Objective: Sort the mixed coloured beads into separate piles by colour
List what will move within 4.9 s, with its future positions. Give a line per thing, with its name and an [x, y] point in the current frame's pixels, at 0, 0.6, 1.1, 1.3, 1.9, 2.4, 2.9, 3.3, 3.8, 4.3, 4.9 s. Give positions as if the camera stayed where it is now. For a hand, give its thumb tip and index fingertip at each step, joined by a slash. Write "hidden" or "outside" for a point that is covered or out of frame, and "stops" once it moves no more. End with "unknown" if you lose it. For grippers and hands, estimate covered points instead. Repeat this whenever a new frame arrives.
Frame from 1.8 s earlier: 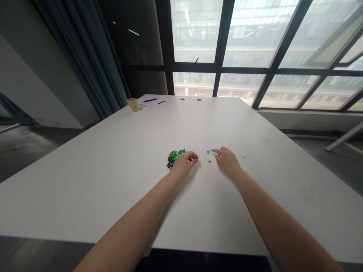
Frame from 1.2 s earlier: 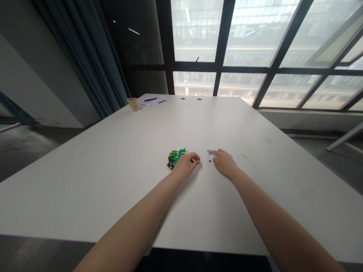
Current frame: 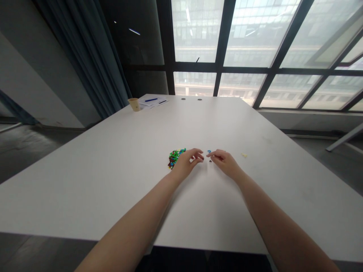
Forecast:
small brown bead: [202, 160] [205, 164] [212, 164] stops
small blue bead: hidden hidden [184, 169] [184, 169] [191, 162] [198, 156] [200, 164] [205, 158] [212, 152] stops
left hand: [202, 159]/[203, 154] [204, 162]/[205, 153] [188, 153]/[190, 146] [180, 151]/[184, 149] [184, 170]/[184, 168] [199, 156]/[200, 154] [199, 160]/[203, 160] [202, 157]/[207, 158] [184, 151]/[187, 151] [187, 154]/[190, 155] [189, 155]/[192, 157]
right hand: [212, 157]/[207, 157] [207, 165]/[202, 162] [214, 165]/[211, 164] [216, 161]/[213, 162] [218, 157]/[219, 160] [221, 154]/[221, 159] [216, 156]/[212, 151] [209, 158]/[204, 157] [213, 151]/[213, 152] [218, 148]/[215, 148] [221, 147]/[217, 146]

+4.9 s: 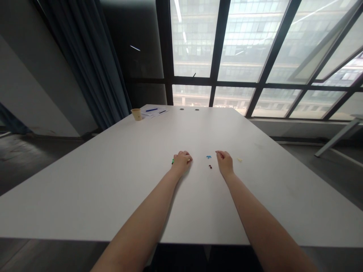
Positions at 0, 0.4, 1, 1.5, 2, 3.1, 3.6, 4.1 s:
small green bead: hidden [205, 163] [207, 166] [224, 156] [224, 159] stops
small yellow bead: hidden hidden hidden hidden hidden [204, 163] [207, 167] [221, 158]
left hand: [190, 161]/[193, 162] [205, 163]/[206, 162] [209, 167]/[208, 167] [201, 162]/[200, 156] [187, 154]/[188, 150] [204, 165]/[207, 159] [205, 167]/[209, 160] [198, 164]/[200, 157]
right hand: [219, 153]/[216, 152] [235, 150]/[230, 147] [211, 167]/[206, 166] [225, 156]/[224, 158] [231, 156]/[227, 156] [213, 164]/[210, 163] [210, 167]/[208, 167] [223, 158]/[221, 158]

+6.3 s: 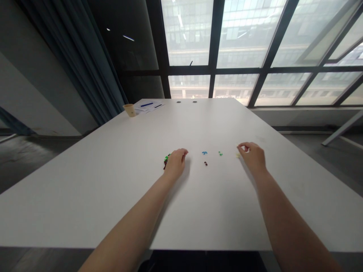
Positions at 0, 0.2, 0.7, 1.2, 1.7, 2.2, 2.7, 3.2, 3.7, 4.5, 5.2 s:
small yellow bead: [238, 147] [241, 155] [241, 155] [241, 155] [241, 155] hidden hidden hidden hidden hidden hidden
small yellow bead: hidden hidden hidden hidden hidden hidden [201, 160] [204, 165] [226, 150] [241, 155] [241, 155]
left hand: [184, 156]/[188, 154] [181, 156]/[184, 154] [178, 155]/[183, 155] [180, 157]/[183, 158] [180, 156]/[183, 157] [181, 159]/[182, 161] [200, 161]/[201, 160] [203, 164]/[202, 162] [190, 158]/[191, 153] [177, 159]/[182, 157] [187, 156]/[188, 156]
right hand: [239, 147]/[238, 148] [248, 155]/[249, 155] [248, 145]/[248, 149] [250, 159]/[245, 156] [250, 160]/[245, 157] [227, 151]/[227, 156] [214, 157]/[214, 161] [207, 167]/[205, 164] [227, 151]/[226, 151] [247, 151]/[246, 151] [224, 153]/[222, 154]

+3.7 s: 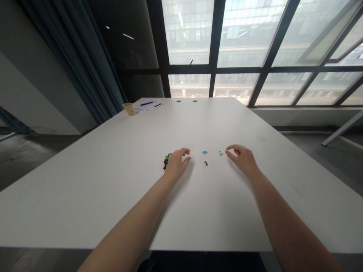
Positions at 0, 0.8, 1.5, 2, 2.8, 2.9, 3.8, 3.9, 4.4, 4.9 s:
small yellow bead: [226, 150] [241, 155] [241, 155] [241, 155] hidden hidden hidden hidden hidden hidden
small green bead: hidden hidden [187, 154] [201, 163] [226, 154] stops
left hand: [190, 158]/[190, 153] [177, 159]/[181, 157] [186, 155]/[188, 156] [202, 163]/[200, 170] [184, 151]/[185, 153] [185, 152]/[185, 153] [182, 158]/[182, 158] [182, 159]/[182, 159] [180, 159]/[180, 160] [191, 153]/[191, 155]
right hand: [227, 151]/[226, 151] [247, 151]/[246, 151] [224, 153]/[222, 154] [206, 164]/[203, 161] [228, 154]/[228, 155] [227, 155]/[227, 156] [227, 155]/[223, 155] [227, 155]/[223, 155] [226, 155]/[222, 154] [224, 154]/[220, 154]

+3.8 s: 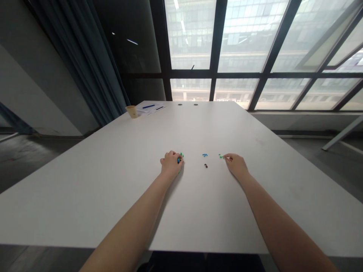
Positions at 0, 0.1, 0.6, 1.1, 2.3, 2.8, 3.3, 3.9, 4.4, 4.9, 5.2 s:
small brown bead: hidden hidden hidden [191, 157] [211, 164] [209, 166] stops
left hand: [183, 160]/[182, 160] [183, 161]/[182, 161] [180, 161]/[180, 162] [191, 156]/[191, 158] [192, 157]/[193, 158] [179, 151]/[181, 149] [179, 166]/[180, 168] [200, 167]/[200, 168] [202, 168]/[199, 165] [201, 169]/[199, 161] [202, 169]/[200, 161]
right hand: [227, 158]/[223, 158] [226, 158]/[222, 158] [226, 158]/[222, 157] [224, 157]/[220, 157] [213, 165]/[210, 163] [213, 164]/[210, 162] [214, 163]/[211, 162] [212, 163]/[208, 163] [210, 165]/[204, 164] [206, 169]/[204, 166] [206, 167]/[203, 166]

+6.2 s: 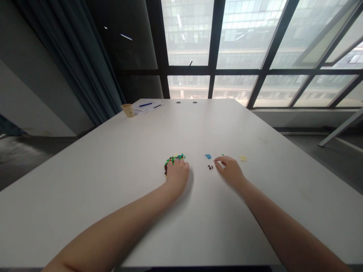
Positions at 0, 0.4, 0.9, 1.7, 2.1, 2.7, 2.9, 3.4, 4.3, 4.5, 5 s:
tiny blue bead: hidden hidden hidden [203, 168] [204, 168] [204, 169] [205, 168] [208, 168] [212, 169] [211, 171] [210, 175]
left hand: [184, 169]/[186, 169] [187, 166]/[189, 168] [202, 169]/[203, 168] [200, 169]/[202, 170] [202, 171]/[203, 169] [202, 170]/[202, 168] [203, 170]/[202, 168] [197, 164]/[198, 162] [205, 173]/[206, 168] [207, 177]/[207, 172] [206, 177]/[208, 177]
right hand: [217, 161]/[214, 162] [213, 165]/[210, 165] [208, 168]/[205, 167] [206, 170]/[204, 169] [206, 170]/[204, 169] [206, 171]/[203, 169] [206, 170]/[204, 169] [219, 164]/[216, 166] [212, 169]/[209, 170] [211, 173]/[208, 173] [209, 177]/[207, 178]

